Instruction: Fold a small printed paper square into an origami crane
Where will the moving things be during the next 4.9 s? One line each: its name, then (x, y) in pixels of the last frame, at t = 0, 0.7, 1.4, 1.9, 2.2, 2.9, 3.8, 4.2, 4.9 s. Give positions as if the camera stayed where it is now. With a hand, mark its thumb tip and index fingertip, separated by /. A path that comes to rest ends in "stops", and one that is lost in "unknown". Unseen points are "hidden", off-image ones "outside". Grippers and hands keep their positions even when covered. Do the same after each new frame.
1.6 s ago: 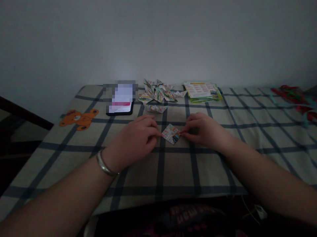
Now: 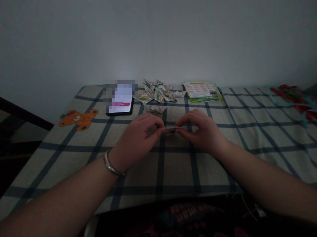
small folded printed paper: (170, 130) (170, 129) (167, 131) (167, 136) (169, 136) (171, 134) stops
left hand: (163, 128)/(163, 130) (160, 126)/(160, 129) (159, 128)/(161, 127) (161, 133)/(165, 131) (166, 141)/(165, 138) (165, 140)/(164, 141) (165, 138)/(162, 139) (165, 137)/(162, 138) (166, 135)/(164, 138)
right hand: (178, 130)/(178, 128) (178, 132)/(176, 128) (177, 138)/(173, 136) (173, 144)/(172, 142) (173, 145)/(174, 139) (180, 136)/(176, 135) (182, 136)/(182, 138) (177, 132)/(183, 136) (177, 131)/(179, 132)

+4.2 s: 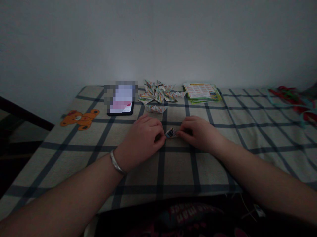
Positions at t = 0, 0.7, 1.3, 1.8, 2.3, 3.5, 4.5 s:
left hand: (165, 137)/(162, 138) (167, 135)/(164, 138) (166, 138)/(163, 139) (167, 137)/(169, 135) (168, 137)/(169, 135) (166, 136)/(172, 133) (163, 140)/(169, 138)
right hand: (177, 132)/(182, 136) (177, 132)/(179, 133) (175, 130)/(179, 133) (176, 130)/(178, 132) (177, 130)/(176, 130) (178, 136)/(175, 138) (179, 138)/(174, 137)

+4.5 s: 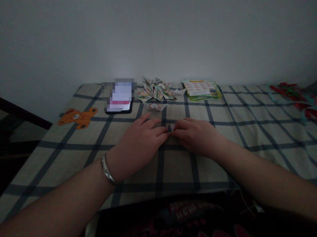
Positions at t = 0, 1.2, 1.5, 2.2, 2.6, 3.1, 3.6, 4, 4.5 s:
left hand: (162, 138)/(169, 136) (156, 140)/(165, 136) (159, 140)/(164, 137) (162, 134)/(167, 132) (163, 132)/(167, 130) (168, 130)/(170, 128) (166, 127)/(166, 123) (165, 128)/(167, 127) (169, 129)/(165, 128)
right hand: (179, 136)/(173, 135) (185, 138)/(178, 135) (180, 136)/(179, 137) (179, 132)/(176, 130) (179, 131)/(176, 130) (178, 130)/(173, 128) (176, 132)/(172, 131) (180, 135)/(174, 132) (176, 134)/(175, 133)

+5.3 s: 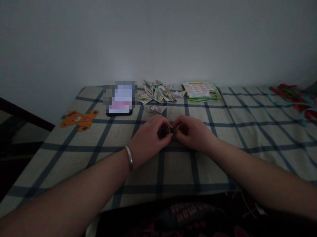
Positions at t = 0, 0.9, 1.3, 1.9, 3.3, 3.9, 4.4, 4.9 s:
left hand: (169, 134)/(169, 129) (167, 130)/(172, 124) (166, 133)/(171, 133) (164, 136)/(170, 138) (167, 132)/(165, 132) (169, 132)/(167, 129) (167, 134)/(163, 137) (168, 135)/(164, 137)
right hand: (177, 133)/(174, 130) (177, 131)/(175, 128) (179, 131)/(174, 131) (179, 133)/(174, 134) (170, 139)/(170, 132) (174, 133)/(172, 131) (173, 135)/(176, 137) (173, 134)/(179, 140)

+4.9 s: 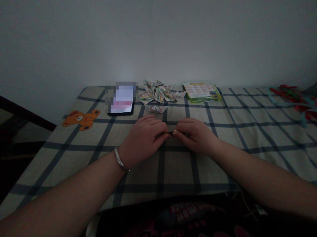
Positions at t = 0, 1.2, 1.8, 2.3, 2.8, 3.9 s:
small folded printed paper: (171, 132) (170, 125) (171, 130) (172, 132) (172, 131) (171, 127)
left hand: (168, 135)/(164, 137) (169, 128)/(165, 129) (168, 132)/(166, 132) (169, 134)/(167, 136) (169, 132)/(166, 134) (167, 131)/(167, 132)
right hand: (173, 134)/(179, 140) (174, 130)/(175, 135) (175, 133)/(171, 131) (176, 135)/(174, 134) stops

